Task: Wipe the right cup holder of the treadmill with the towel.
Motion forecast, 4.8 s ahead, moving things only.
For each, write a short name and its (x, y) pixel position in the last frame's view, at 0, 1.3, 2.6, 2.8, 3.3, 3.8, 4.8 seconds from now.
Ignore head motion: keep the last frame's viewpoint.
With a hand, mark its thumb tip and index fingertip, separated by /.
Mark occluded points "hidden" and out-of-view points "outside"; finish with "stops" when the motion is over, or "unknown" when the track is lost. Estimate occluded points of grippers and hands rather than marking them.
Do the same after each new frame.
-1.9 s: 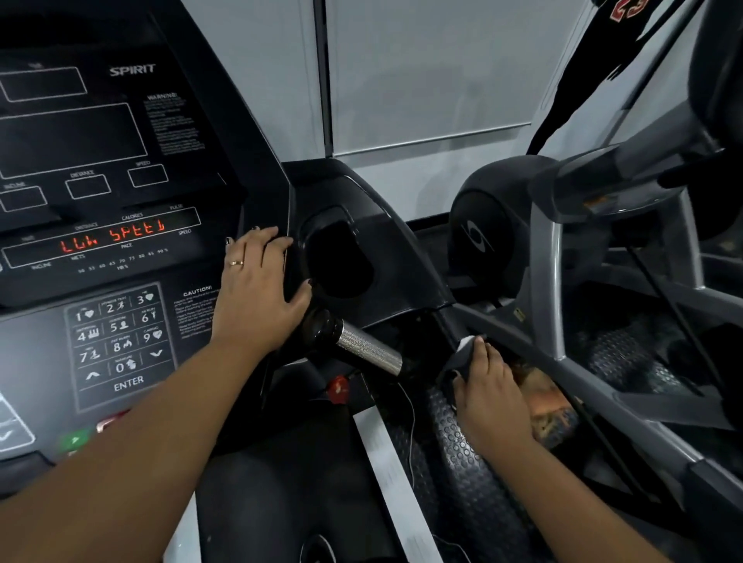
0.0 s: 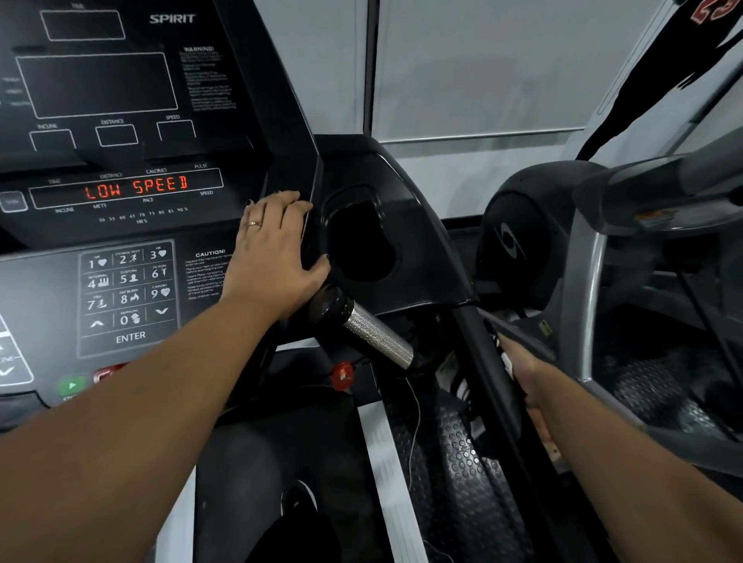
dark gray towel with white trim: (503, 358) (529, 438) (545, 512) (554, 536) (549, 516) (527, 488) outside
left hand: (327, 254)/(308, 205) (331, 259)/(307, 204) (330, 279)/(305, 212) (327, 280)/(306, 212) (323, 281)/(305, 217) (325, 279)/(306, 216) (313, 287)/(305, 220)
right hand: (485, 335)/(467, 359) (541, 410)/(537, 419) (562, 469)/(546, 479) (575, 484)/(565, 490) (543, 545)/(580, 512) (555, 437)/(548, 444) outside

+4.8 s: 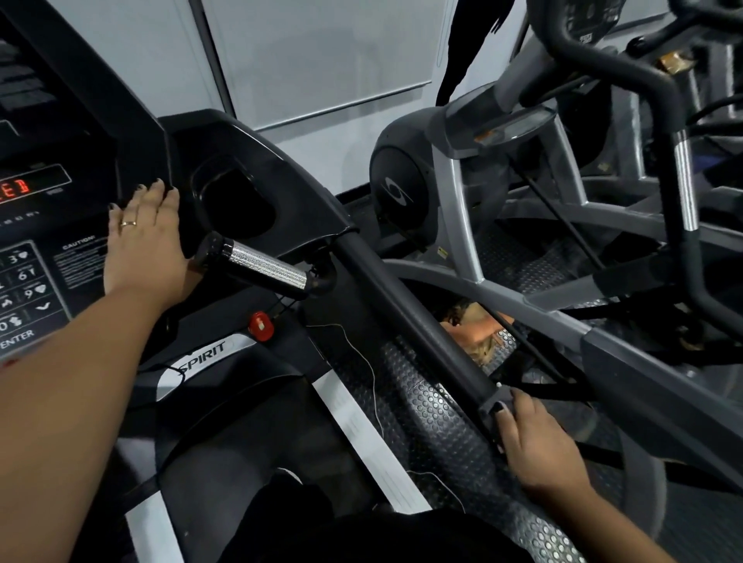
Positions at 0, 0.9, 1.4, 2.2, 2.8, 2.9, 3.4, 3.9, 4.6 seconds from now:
dark gray towel with white trim: (496, 409) (372, 276) (346, 248) (367, 255) (300, 267) (298, 273) (204, 254) (208, 253) (281, 279)
left hand: (200, 251)/(168, 190) (204, 238)/(166, 186) (203, 235)/(165, 184) (197, 228)/(165, 182) (167, 224)/(157, 194) (138, 225)/(131, 201) (129, 226)/(100, 202) stops
right hand: (498, 407)/(506, 394) (384, 312)/(390, 267) (343, 250)/(363, 228) (370, 242)/(372, 252) (287, 250)/(265, 252) (280, 252)/(267, 245) (197, 218)/(215, 254) (186, 246)/(219, 237) (257, 243)/(254, 268)

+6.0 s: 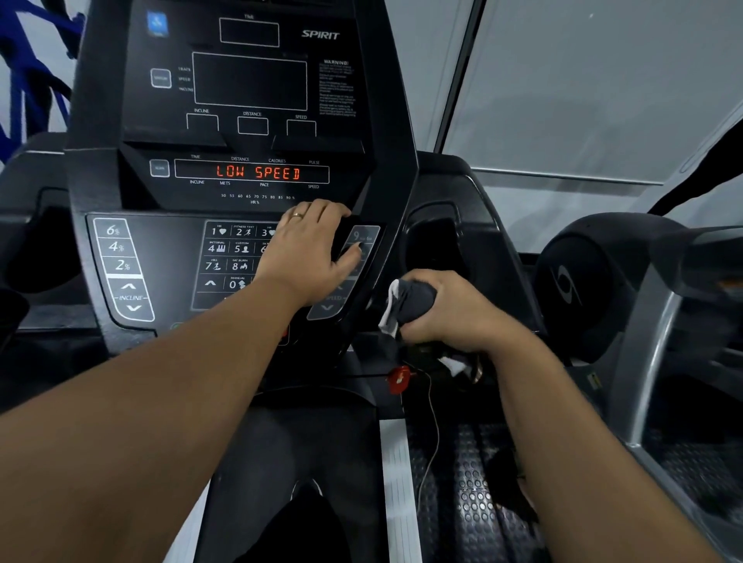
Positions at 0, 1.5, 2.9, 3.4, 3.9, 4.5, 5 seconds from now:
dark gray towel with white trim: (409, 305) (408, 299) (391, 281) (408, 301) (409, 305) (435, 333) (442, 361)
right hand: (402, 337)/(389, 304) (394, 307)/(406, 281) (391, 280)/(400, 283) (393, 321)/(406, 290) (391, 331)/(392, 309) (416, 333)/(444, 310) (443, 386)/(455, 315)

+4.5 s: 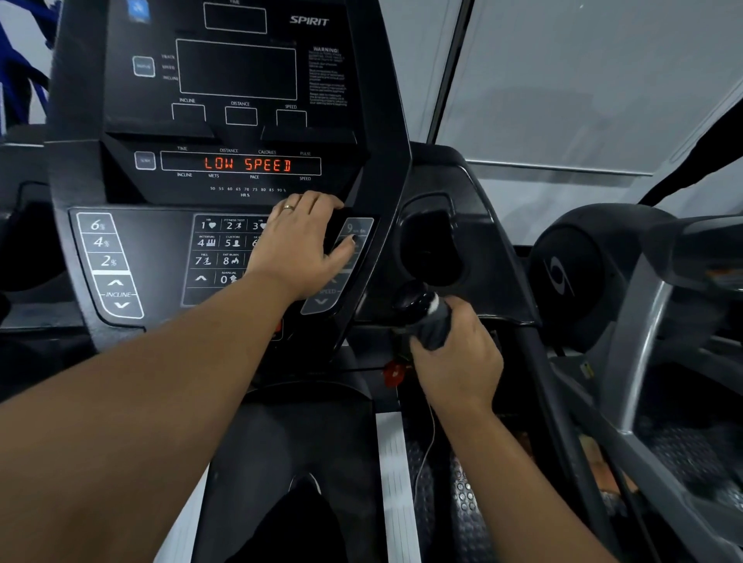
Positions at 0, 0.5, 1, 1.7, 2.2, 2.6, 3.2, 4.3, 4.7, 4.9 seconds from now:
dark gray towel with white trim: (431, 325) (438, 354) (428, 337) (436, 342) (428, 340) (404, 292) (410, 303) (442, 359) (421, 331) (398, 291)
right hand: (411, 326)/(440, 303) (439, 379)/(450, 307) (426, 352)/(447, 314) (422, 351)/(443, 323) (428, 354)/(448, 310) (385, 323)/(400, 296) (394, 314)/(424, 303) (434, 366)/(450, 332) (416, 347)/(430, 307) (390, 316)/(405, 286)

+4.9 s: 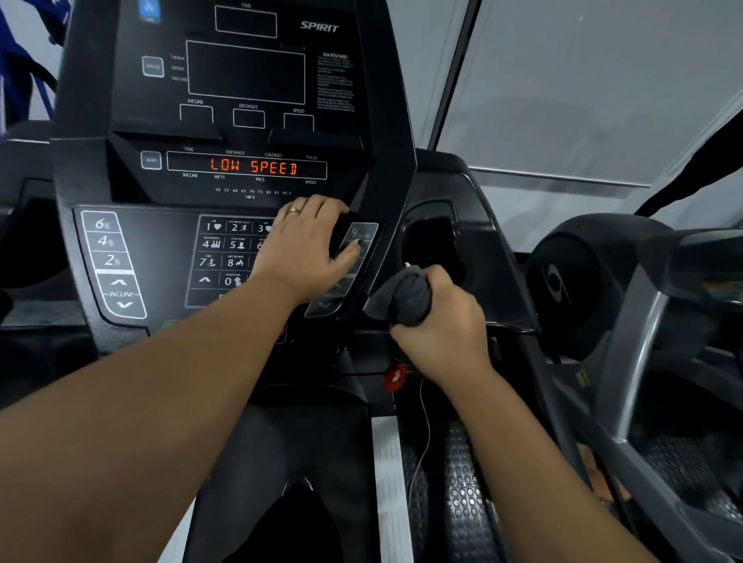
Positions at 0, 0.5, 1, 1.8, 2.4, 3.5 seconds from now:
dark gray towel with white trim: (402, 297) (419, 294) (448, 361) (485, 390) (480, 379) (477, 392)
right hand: (393, 321)/(409, 292) (381, 312)/(405, 302) (430, 375)/(453, 347) (475, 368)/(482, 356) (472, 352)/(467, 348) (490, 360)/(465, 352)

